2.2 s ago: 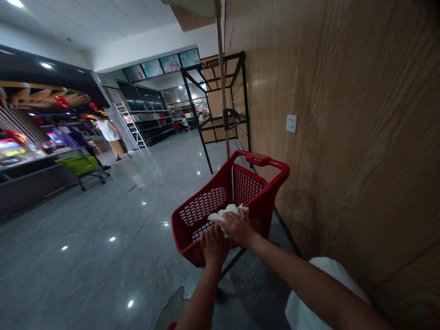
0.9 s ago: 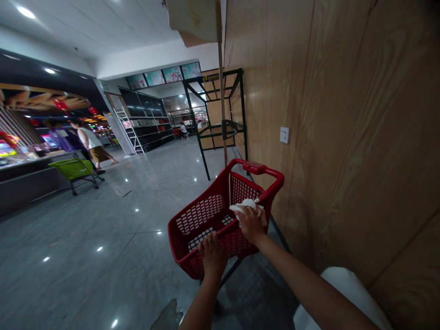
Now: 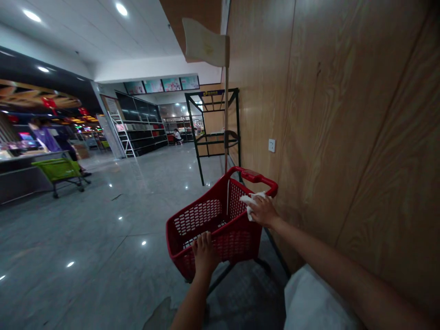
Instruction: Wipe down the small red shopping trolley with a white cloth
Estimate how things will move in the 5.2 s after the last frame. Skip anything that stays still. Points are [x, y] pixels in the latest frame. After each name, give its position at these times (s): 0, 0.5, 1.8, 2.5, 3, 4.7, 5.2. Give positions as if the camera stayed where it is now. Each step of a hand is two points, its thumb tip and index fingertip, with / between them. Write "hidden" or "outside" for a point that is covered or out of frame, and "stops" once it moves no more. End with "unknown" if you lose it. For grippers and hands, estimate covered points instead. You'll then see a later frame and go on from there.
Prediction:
small red shopping trolley: [217, 225] [219, 217] [219, 226] [218, 227] [216, 218] [214, 211] [213, 213]
white cloth: [253, 203] [221, 228] [258, 199] [256, 201] [254, 199] [235, 197] [241, 192]
left hand: [212, 250]/[209, 234] [211, 253]/[208, 236] [215, 251]/[210, 235] [213, 253]/[212, 237] [200, 233]/[201, 221] [241, 215]/[235, 215] [242, 218]/[236, 216]
right hand: [251, 212]/[244, 201] [218, 234]/[215, 230] [255, 209]/[249, 203] [261, 206]/[252, 207] [257, 207]/[247, 204] [238, 206]/[226, 203] unknown

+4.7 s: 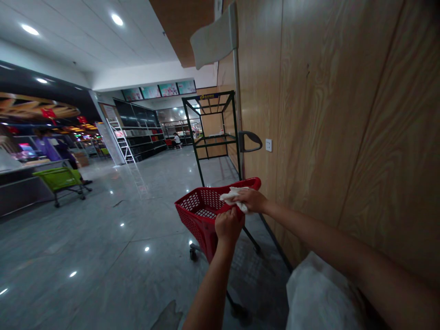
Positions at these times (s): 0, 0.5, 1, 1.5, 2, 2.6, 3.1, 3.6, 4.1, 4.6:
small red shopping trolley: [214, 211] [213, 213] [218, 211] [210, 217] [206, 213] [203, 215] [209, 218] [214, 227] [218, 226] [221, 226]
white cloth: [234, 196] [240, 192] [244, 188] [227, 206] [231, 202] [239, 203] [213, 217] [212, 225] [212, 234] [233, 228]
left hand: [240, 214]/[235, 214] [242, 217]/[236, 215] [220, 212]/[218, 213] [215, 200]/[214, 199] [233, 209]/[230, 208] [221, 218]/[215, 225] [186, 223]/[187, 230] [206, 222]/[204, 227] [203, 222]/[205, 228] [206, 221]/[209, 229]

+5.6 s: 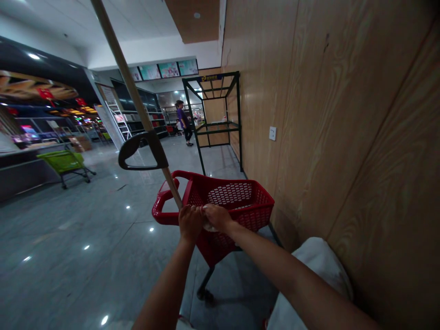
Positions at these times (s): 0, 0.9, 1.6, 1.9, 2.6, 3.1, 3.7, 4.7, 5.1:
white cloth: [208, 222] [225, 218] [215, 226] [236, 219] [223, 220] [220, 219] [249, 215] [215, 215] [240, 217]
left hand: [202, 210]/[203, 216] [197, 211]/[198, 215] [209, 214]/[208, 217] stops
right hand: [205, 216]/[203, 214] [222, 216]/[220, 214] [212, 216]/[210, 215] [234, 217]/[233, 214] [223, 217]/[221, 215] [220, 219]/[216, 212] [248, 216]/[245, 208] [216, 216]/[212, 210] [238, 214]/[236, 212]

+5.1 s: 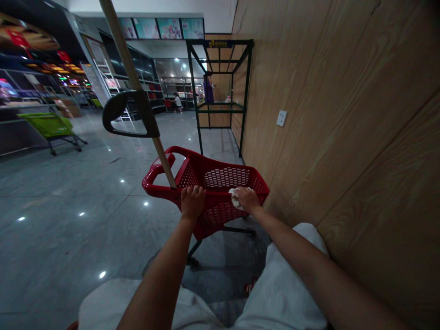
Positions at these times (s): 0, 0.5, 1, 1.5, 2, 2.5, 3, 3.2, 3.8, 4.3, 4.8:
small red shopping trolley: [210, 189] [212, 188] [212, 188] [208, 181] [209, 180] [207, 182] [207, 183] [208, 182] [210, 178] stops
white cloth: [236, 198] [211, 193] [248, 197] [224, 197] [241, 209] [246, 204] [246, 202] [250, 199] [232, 201] [238, 196] [237, 197]
left hand: [205, 191]/[203, 194] [206, 192]/[206, 193] [204, 190]/[202, 190] [220, 193]/[218, 190] [236, 202]/[235, 203] [244, 214]/[238, 207] [238, 229]/[236, 209] [236, 231]/[234, 211] [225, 218]/[221, 202] [210, 215]/[211, 199] [211, 217]/[214, 200]
right hand: [234, 195]/[232, 193] [213, 195]/[210, 189] [248, 195]/[245, 192] [226, 197]/[224, 192] [242, 211]/[235, 204] [247, 211]/[240, 204] [248, 208]/[242, 203] [250, 204]/[245, 200] [230, 204]/[225, 199] [237, 200]/[231, 195] unknown

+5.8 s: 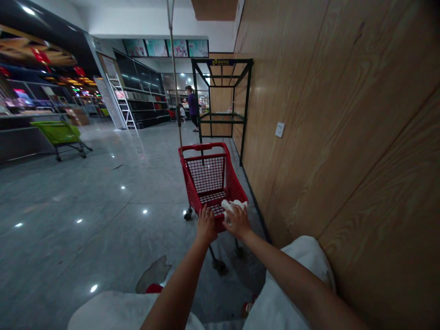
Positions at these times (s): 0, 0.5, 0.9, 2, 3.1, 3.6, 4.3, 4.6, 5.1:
white cloth: [233, 208] [240, 209] [223, 215] [241, 209] [239, 209] [228, 212] [233, 212] [245, 204] [211, 221]
left hand: [214, 229]/[216, 212] [211, 231]/[214, 214] [213, 231]/[217, 212] [217, 232]/[220, 215] [217, 231]/[221, 216] [217, 228]/[222, 213] [214, 226]/[219, 217] [213, 226]/[218, 217] [172, 226]/[185, 205]
right hand: [224, 221]/[224, 211] [239, 213]/[233, 208] [222, 222]/[217, 216] [234, 216]/[230, 210] [242, 219]/[232, 212] [230, 221]/[221, 214] [238, 220]/[226, 215] [249, 211]/[242, 208] [215, 228]/[207, 225]

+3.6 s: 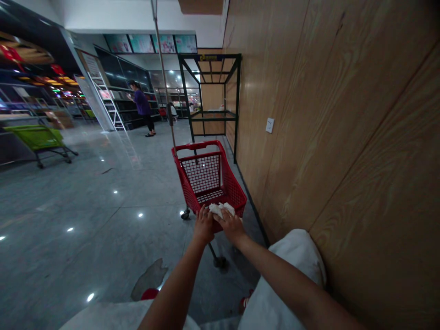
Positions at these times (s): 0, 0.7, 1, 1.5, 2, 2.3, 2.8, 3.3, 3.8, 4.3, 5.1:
small red shopping trolley: [209, 186] [207, 187] [206, 188] [206, 191] [215, 189] [219, 189] [227, 192] stops
white cloth: [221, 211] [226, 210] [238, 202] [204, 221] [220, 198] [223, 197] [213, 205] [257, 182] [212, 206] [245, 189] [236, 197]
left hand: [211, 228]/[215, 213] [207, 226]/[212, 217] [206, 226]/[211, 217] [164, 230]/[176, 207] [215, 224]/[212, 207] [206, 224]/[206, 214] [206, 226]/[205, 213] [201, 227]/[200, 214] [203, 228]/[201, 216] [203, 229]/[202, 217] [206, 231]/[204, 217]
right hand: [224, 220]/[214, 214] [231, 218]/[219, 214] [242, 208]/[236, 206] [208, 228]/[200, 225] [221, 208]/[213, 202] [228, 206]/[216, 202] [214, 215]/[207, 209] [258, 191]/[248, 186] [215, 218]/[206, 211] [244, 197]/[237, 193] [233, 204]/[226, 200]

